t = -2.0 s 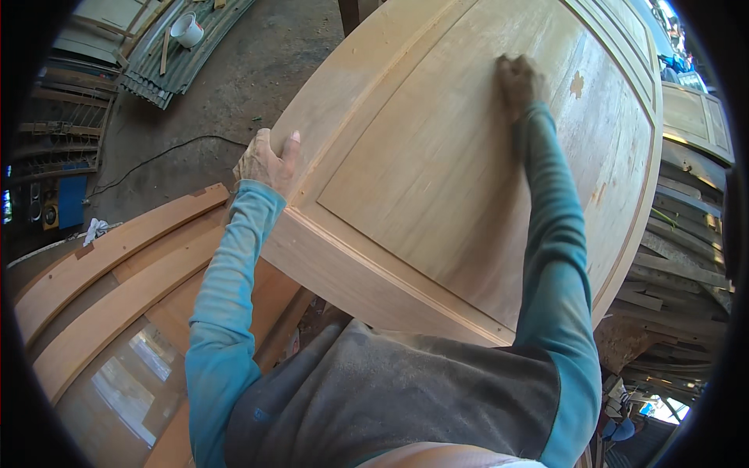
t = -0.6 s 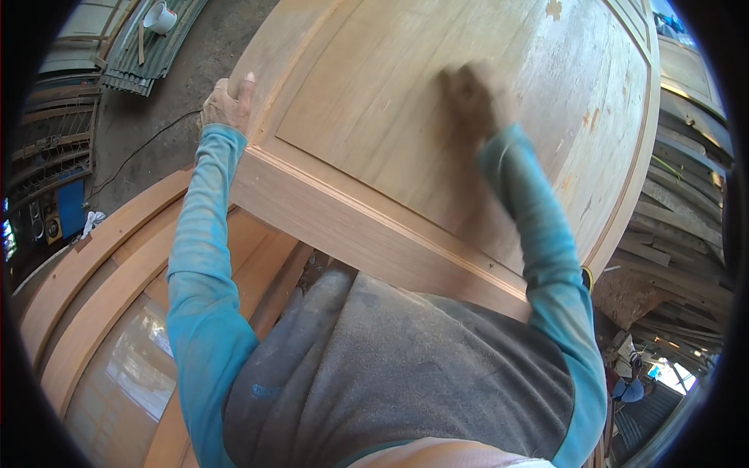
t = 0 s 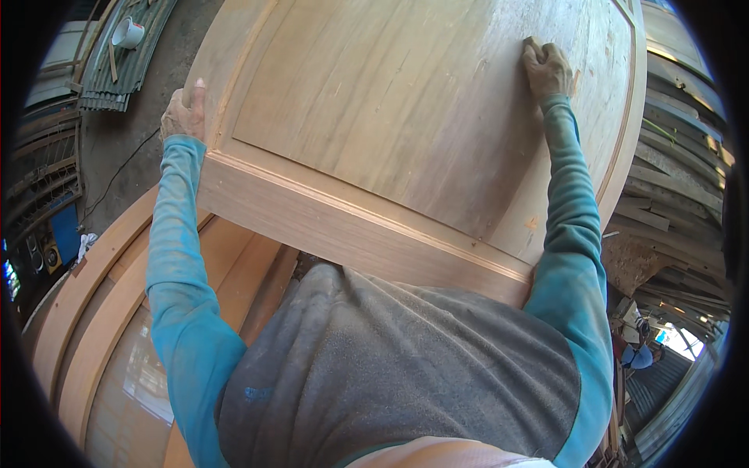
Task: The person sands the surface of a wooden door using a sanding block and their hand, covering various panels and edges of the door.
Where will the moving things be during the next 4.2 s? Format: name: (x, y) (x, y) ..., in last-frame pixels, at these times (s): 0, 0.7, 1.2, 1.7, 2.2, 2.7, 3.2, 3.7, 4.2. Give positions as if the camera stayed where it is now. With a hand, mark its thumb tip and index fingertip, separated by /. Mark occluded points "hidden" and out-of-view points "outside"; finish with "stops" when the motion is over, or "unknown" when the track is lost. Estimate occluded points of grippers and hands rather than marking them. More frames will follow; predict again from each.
small sanding block: (532, 47) (465, 153) (433, 147) (447, 69) (460, 17) outside outside (347, 204) (307, 205)
left hand: (202, 80)/(188, 90) (192, 89)/(185, 100) (189, 89)/(183, 97) (194, 89)/(185, 101) (200, 82)/(189, 96) (213, 93)/(201, 94) (214, 89)/(213, 87) (199, 88)/(203, 88) (199, 79)/(207, 77)
right hand: (519, 50)/(528, 64) (481, 144)/(491, 142) (451, 133)/(456, 126) (461, 74)/(468, 75) (448, 21)/(460, 31) outside outside (343, 215)/(352, 212) (300, 210)/(311, 205)

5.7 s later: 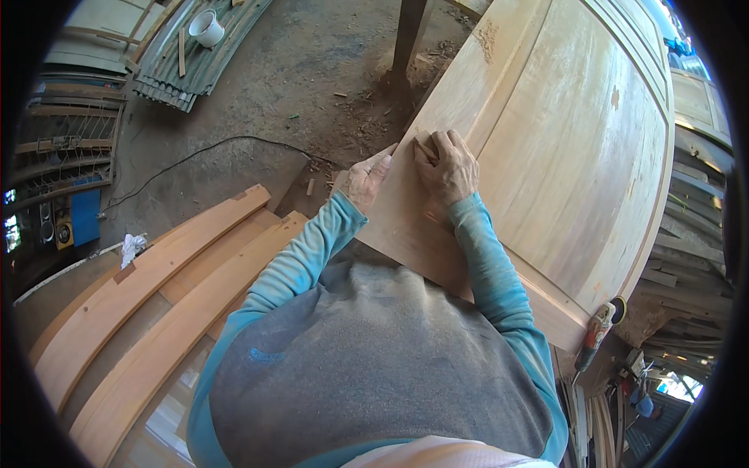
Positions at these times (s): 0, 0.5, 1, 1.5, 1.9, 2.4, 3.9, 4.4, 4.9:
small sanding block: (426, 143) (410, 175) (479, 75) (454, 111) (496, 14) (489, 14) (503, 107) (520, 11) (531, 42)
left hand: (390, 158)/(398, 148) (350, 150)/(362, 160) (267, 141)/(270, 148) (277, 92)/(279, 96) outside outside outside outside outside
right hand: (420, 150)/(433, 148) (410, 172)/(423, 173) (472, 80)/(483, 93) (447, 112)/(459, 114) (494, 11)/(504, 20) (486, 6)/(495, 7) (505, 98)/(499, 112) (516, 12)/(519, 25) (525, 44)/(525, 55)

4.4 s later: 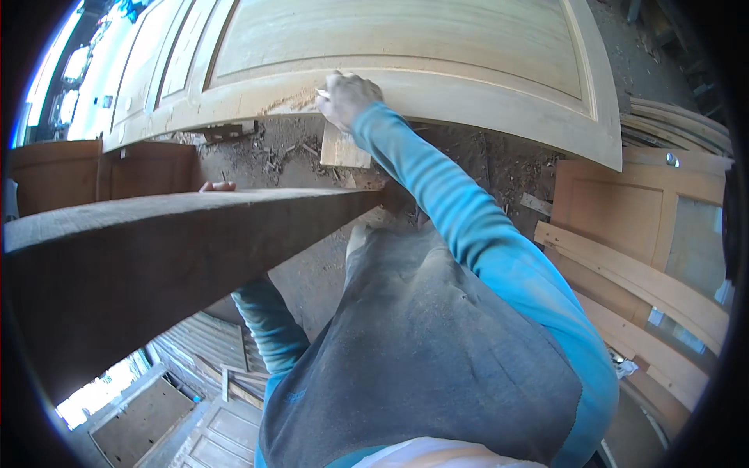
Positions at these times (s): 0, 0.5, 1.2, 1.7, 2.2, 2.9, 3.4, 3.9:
small sanding block: (325, 89) (348, 69) (388, 79) (492, 80) (435, 46) (321, 121) (265, 171) (397, 92)
left hand: (205, 213)/(206, 184) (224, 231)/(220, 200) (212, 215)/(213, 185) (204, 217)/(207, 186) (213, 218)/(219, 184) (174, 145)/(175, 139) (167, 95)/(165, 94) (176, 99)/(174, 97)
right hand: (334, 91)/(346, 85) (357, 74)/(368, 71) (414, 84)/(421, 79) (488, 77)/(497, 81) (406, 45)/(417, 50) (408, 232)/(419, 228) (259, 174)/(272, 171) (382, 87)/(399, 94)

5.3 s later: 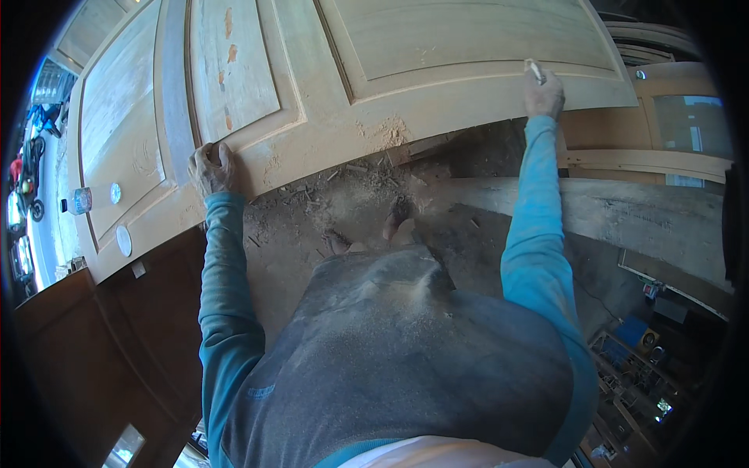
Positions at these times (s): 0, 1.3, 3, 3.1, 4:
small sanding block: (534, 70) (340, 123) (252, 175) (242, 196) (465, 118)
left hand: (224, 146)/(211, 146) (183, 271)/(183, 266) (268, 301)/(271, 304) (268, 297)/(271, 301) (266, 315)/(268, 320)
right hand: (521, 66)/(527, 81) (336, 127)/(349, 121) (290, 141)/(303, 135) (286, 148)/(299, 141) (450, 120)/(463, 125)

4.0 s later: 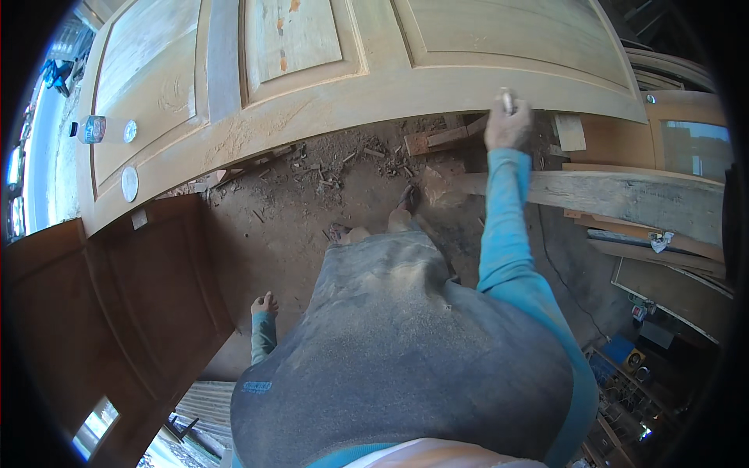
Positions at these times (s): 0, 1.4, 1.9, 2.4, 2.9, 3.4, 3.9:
small sanding block: (507, 101) (531, 84) (540, 92) (327, 83) (326, 66) (228, 117) (195, 209)
left hand: (268, 288)/(270, 293) (283, 289)/(284, 292) (271, 283)/(272, 287) (290, 253)/(285, 253) (285, 302)/(286, 305) (276, 300)/(275, 301) (280, 296)/(279, 296)
right hand: (494, 100)/(504, 107) (508, 80)/(514, 80) (520, 84)/(529, 94) (302, 97)/(316, 93) (302, 78)/(315, 77) (221, 124)/(233, 123) (194, 205)/(204, 192)

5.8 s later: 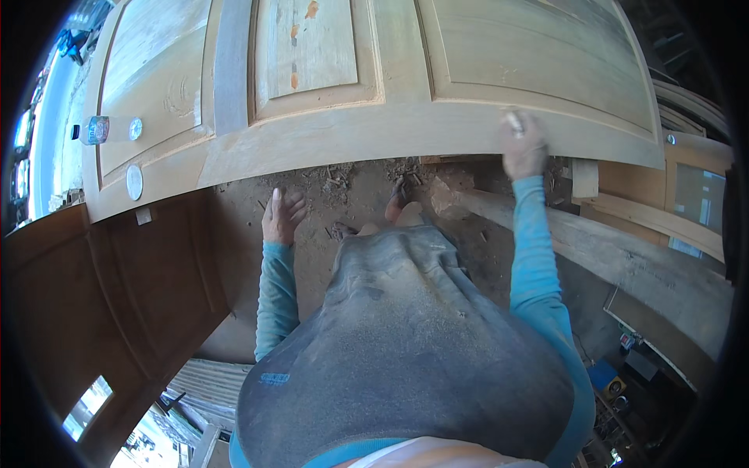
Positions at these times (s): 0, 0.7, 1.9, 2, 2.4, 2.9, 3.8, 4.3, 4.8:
small sanding block: (514, 122) (379, 37) outside outside (368, 38) (368, 10) (366, 0) hidden hidden
left hand: (278, 191)/(286, 189) (295, 156)/(302, 159) (308, 165)/(319, 174) (306, 166)/(316, 175) (263, 180)/(268, 181) (199, 152)/(192, 149) (197, 160)/(191, 156) stops
right hand: (504, 124)/(514, 122) (373, 51)/(380, 39) outside outside (363, 39)/(370, 25) (366, 12)/(368, 5) (362, 1)/outside outside outside

